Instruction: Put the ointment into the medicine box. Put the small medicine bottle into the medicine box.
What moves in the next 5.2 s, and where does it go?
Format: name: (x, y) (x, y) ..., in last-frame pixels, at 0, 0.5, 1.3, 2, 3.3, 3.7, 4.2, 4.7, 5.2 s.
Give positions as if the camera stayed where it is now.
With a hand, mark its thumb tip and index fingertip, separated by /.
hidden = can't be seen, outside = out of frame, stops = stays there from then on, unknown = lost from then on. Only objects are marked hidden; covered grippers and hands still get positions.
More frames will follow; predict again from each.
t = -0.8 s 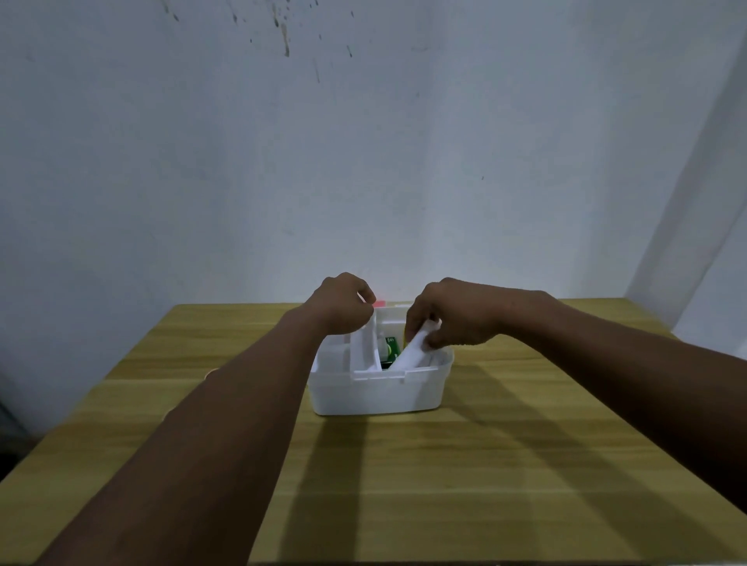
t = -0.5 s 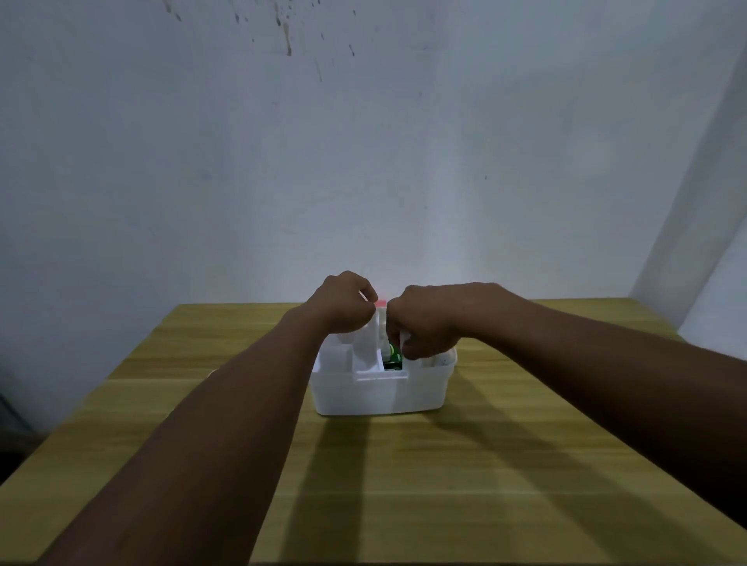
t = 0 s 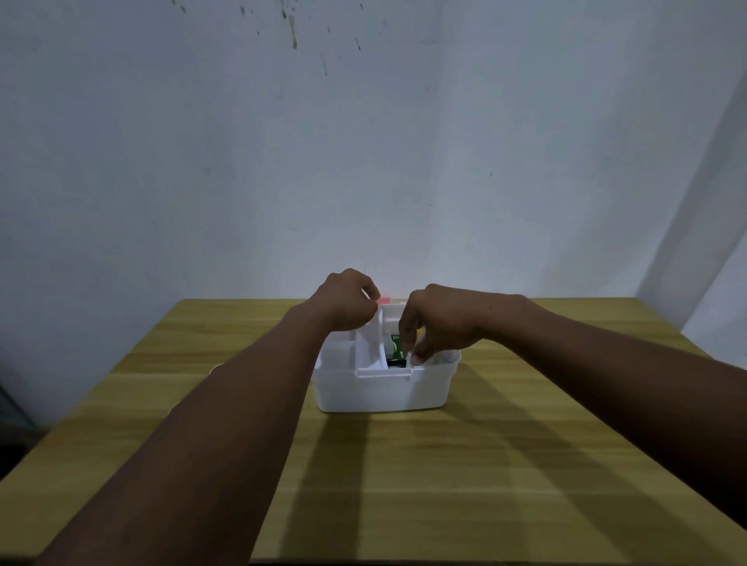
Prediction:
yellow ointment tube with red cap: hidden (544, 324) (541, 344) (395, 308) (411, 339) stops
white gauze rolls: hidden hidden (238, 385) (238, 385) (238, 385) (238, 385) (230, 396) (242, 396) (235, 320)
red and white tape roll: hidden (183, 412) (183, 412) (183, 412) (183, 412) (183, 412) (188, 415) (187, 416) (221, 373)
left hand: (366, 304)/(377, 298) (415, 282)/(425, 280) (467, 279)/(470, 278) (361, 277)/(370, 270) (325, 285)/(337, 282) (206, 340)/(214, 332) (194, 406)/(194, 375) (196, 425)/(191, 400) (231, 373)/(219, 373)
right hand: (411, 358)/(404, 349) (478, 281)/(476, 280) (520, 330)/(533, 327) (395, 299)/(393, 290) (402, 279)/(396, 283) (242, 331)/(236, 330) (238, 406)/(225, 406) (238, 407)/(242, 400) (237, 334)/(238, 319)

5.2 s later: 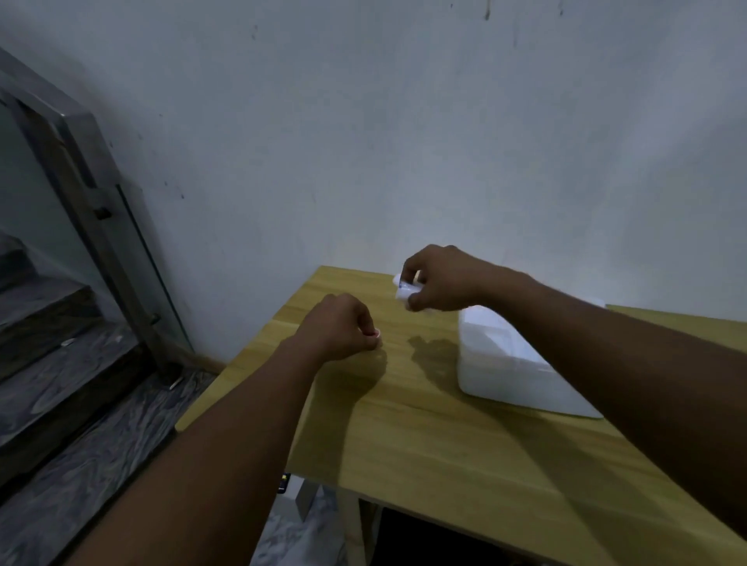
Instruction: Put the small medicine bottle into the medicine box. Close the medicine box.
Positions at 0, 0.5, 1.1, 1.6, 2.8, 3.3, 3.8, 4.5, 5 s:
white gauze rolls: (406, 288) (488, 309) (480, 313) (500, 312) (500, 312) (500, 312) (500, 312) hidden hidden
red and white tape roll: (375, 336) (386, 343) (425, 302) (492, 305) (501, 347) stops
white medicine box with clear lid and red latch: (525, 364) (525, 364) (525, 364) (525, 364) (525, 364) (539, 358) (561, 351) (567, 364) (563, 363)
left hand: (382, 338)/(371, 336) (398, 348)/(388, 343) (435, 305)/(420, 302) (503, 309)/(486, 300) (474, 266)/(450, 284) (466, 280)/(464, 286) (455, 226)/(467, 253) (522, 310)/(469, 283) (523, 315)/(465, 287)
right hand: (404, 302)/(402, 288) (494, 319)/(484, 307) (486, 320)/(480, 303) (511, 289)/(511, 283) (574, 263)/(584, 275) (586, 288)/(584, 289) (641, 264)/(621, 260) (569, 355)/(594, 301) (556, 385)/(596, 296)

